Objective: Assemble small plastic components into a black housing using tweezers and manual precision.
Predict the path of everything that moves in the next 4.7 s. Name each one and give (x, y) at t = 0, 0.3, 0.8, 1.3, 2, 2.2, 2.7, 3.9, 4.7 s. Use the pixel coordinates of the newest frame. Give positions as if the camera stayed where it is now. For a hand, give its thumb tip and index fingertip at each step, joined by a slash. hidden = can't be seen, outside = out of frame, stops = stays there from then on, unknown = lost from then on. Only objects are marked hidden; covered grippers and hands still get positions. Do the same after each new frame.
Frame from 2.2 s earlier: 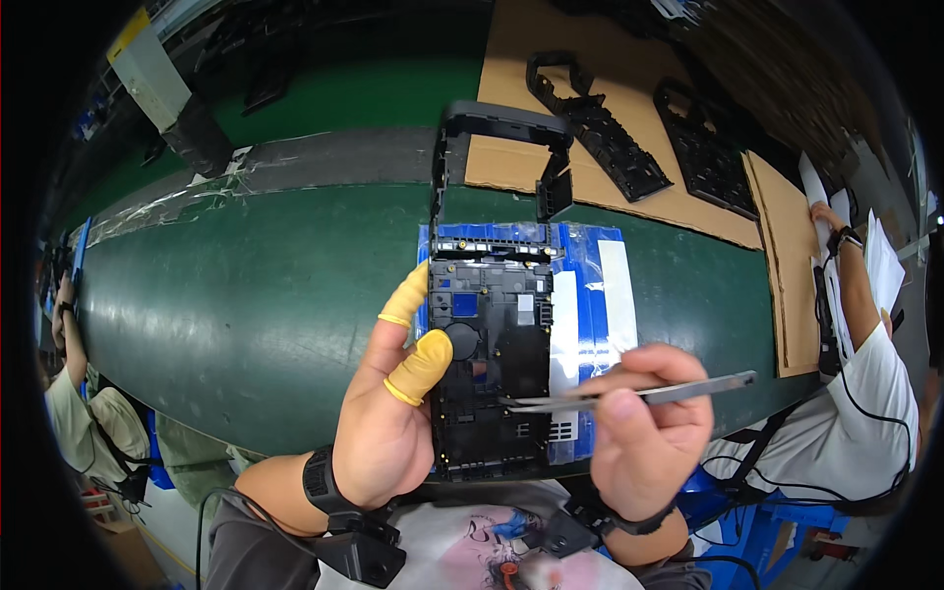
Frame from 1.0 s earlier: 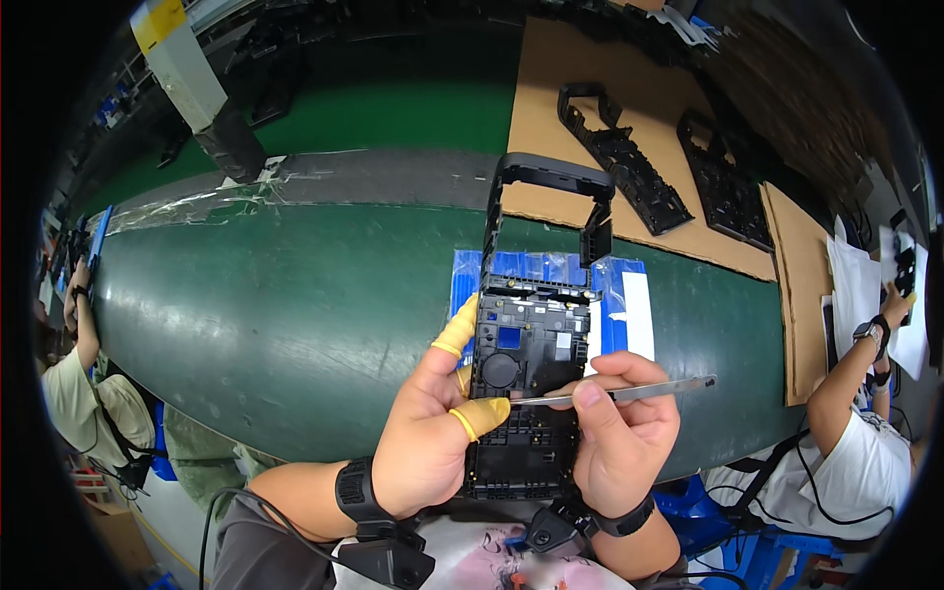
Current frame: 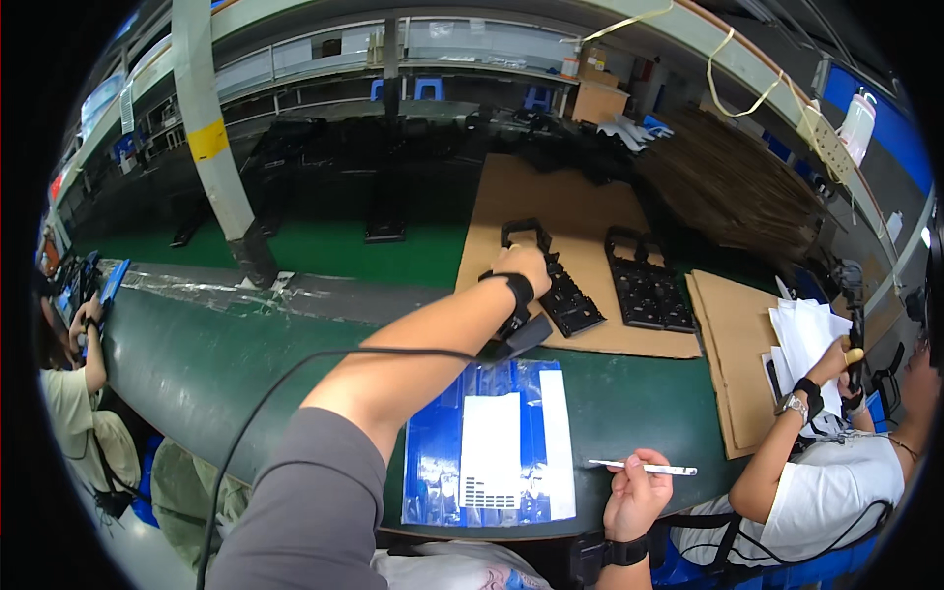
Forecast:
metal tweezers: (645, 468) (644, 461) (569, 472) (554, 476) (525, 471) (522, 469) (519, 467) (543, 477) (539, 457)
black plastic housing: (558, 288) (502, 279) (450, 399) (405, 378) (449, 414) (447, 411) (445, 409) (388, 375) (459, 424)
left hand: (546, 277)/(526, 268) (491, 252)/(477, 242) (422, 390)/(423, 359) (363, 372)/(373, 348) (418, 398)/(445, 387) (416, 397)/(441, 386) (413, 396)/(441, 385) (336, 369)/(360, 350) (429, 413)/(454, 396)
right hand: (634, 457)/(641, 451) (634, 452)/(641, 444) (531, 470)/(541, 453) (530, 476)/(542, 457) (508, 465)/(527, 446) (504, 465)/(523, 446) (500, 466)/(514, 447) (516, 474)/(528, 460) (527, 449)/(546, 425)

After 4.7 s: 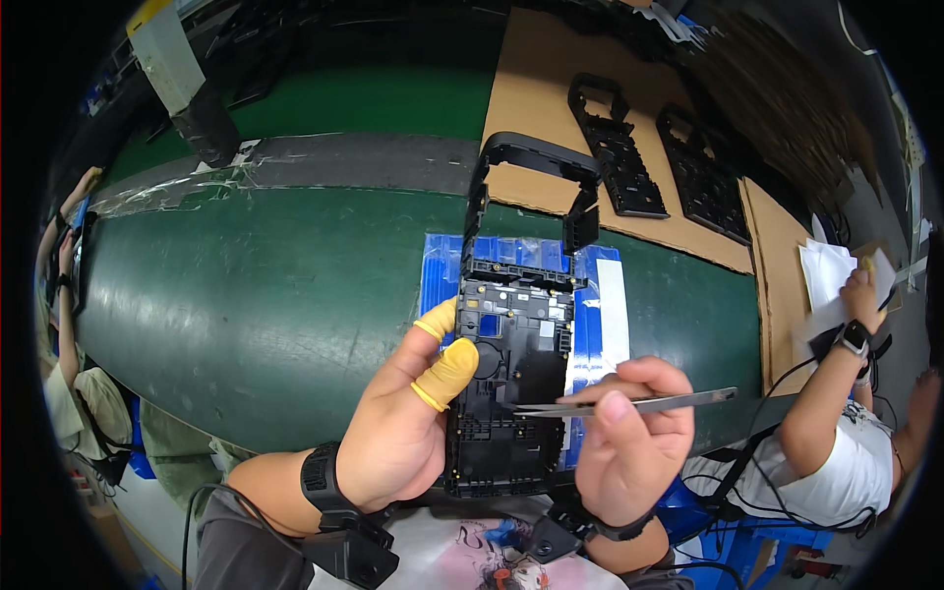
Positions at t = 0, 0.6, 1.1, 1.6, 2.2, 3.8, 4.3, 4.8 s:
metal tweezers: (627, 406) (616, 402) (607, 400) (609, 401) (613, 409) (603, 401) (704, 409) (704, 418)
black plastic housing: (513, 354) hidden hidden hidden (519, 360) hidden (464, 237) (396, 63)

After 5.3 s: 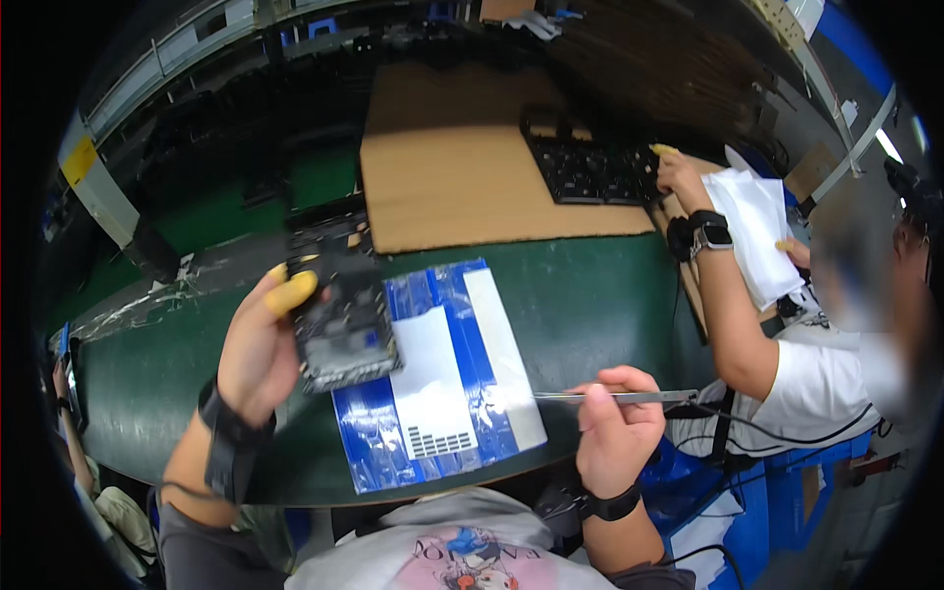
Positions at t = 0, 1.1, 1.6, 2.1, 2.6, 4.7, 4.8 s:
metal tweezers: (617, 397) (478, 412) (447, 404) (450, 405) (497, 417) (461, 380) (511, 369)
black plastic housing: (336, 280) (326, 352) (315, 349) (320, 347) (259, 318) (330, 357) (327, 360)
left hand: (312, 271)/(328, 258) (316, 359)/(343, 331) (309, 357)/(341, 335) (328, 378)/(341, 332) (237, 355)/(249, 308) (336, 381)/(342, 343) (346, 386)/(344, 337)
right hand: (585, 390)/(601, 370) (464, 416)/(482, 380) (424, 407)/(437, 375) (424, 408)/(440, 375) (473, 420)/(484, 395) (453, 371)/(466, 345) (514, 360)/(520, 336)

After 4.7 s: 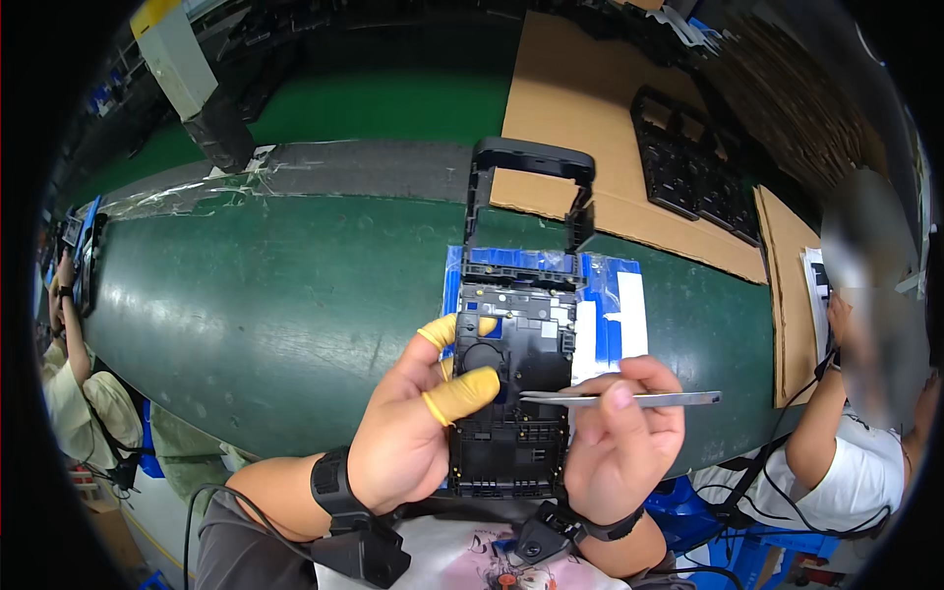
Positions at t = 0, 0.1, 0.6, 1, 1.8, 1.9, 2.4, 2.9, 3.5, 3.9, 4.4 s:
metal tweezers: (622, 400) (663, 398) (702, 414) (693, 416) (660, 443) (660, 444) (621, 409) (656, 417) (628, 432) (619, 434) (617, 435)
black plastic housing: (667, 162) (667, 162) (667, 162) (641, 165) (551, 359) (557, 380) (559, 378) (562, 376) (564, 374) (560, 375) (557, 371)
left hand: (481, 370)/(485, 319) (486, 375)/(488, 311) (474, 64)/(444, 49) (610, 140)/(593, 132) (439, 338)/(431, 279) (468, 355)/(466, 305) unknown
right hand: (622, 390)/(632, 362) (675, 392)/(678, 365) (693, 400)/(704, 391) (673, 395)/(681, 385) (628, 441)/(642, 416) (634, 439)/(647, 419) (595, 416)/(609, 404) (630, 429)/(643, 406) (599, 432)/(611, 402) (589, 435)/(604, 406) (582, 432)/(602, 405)

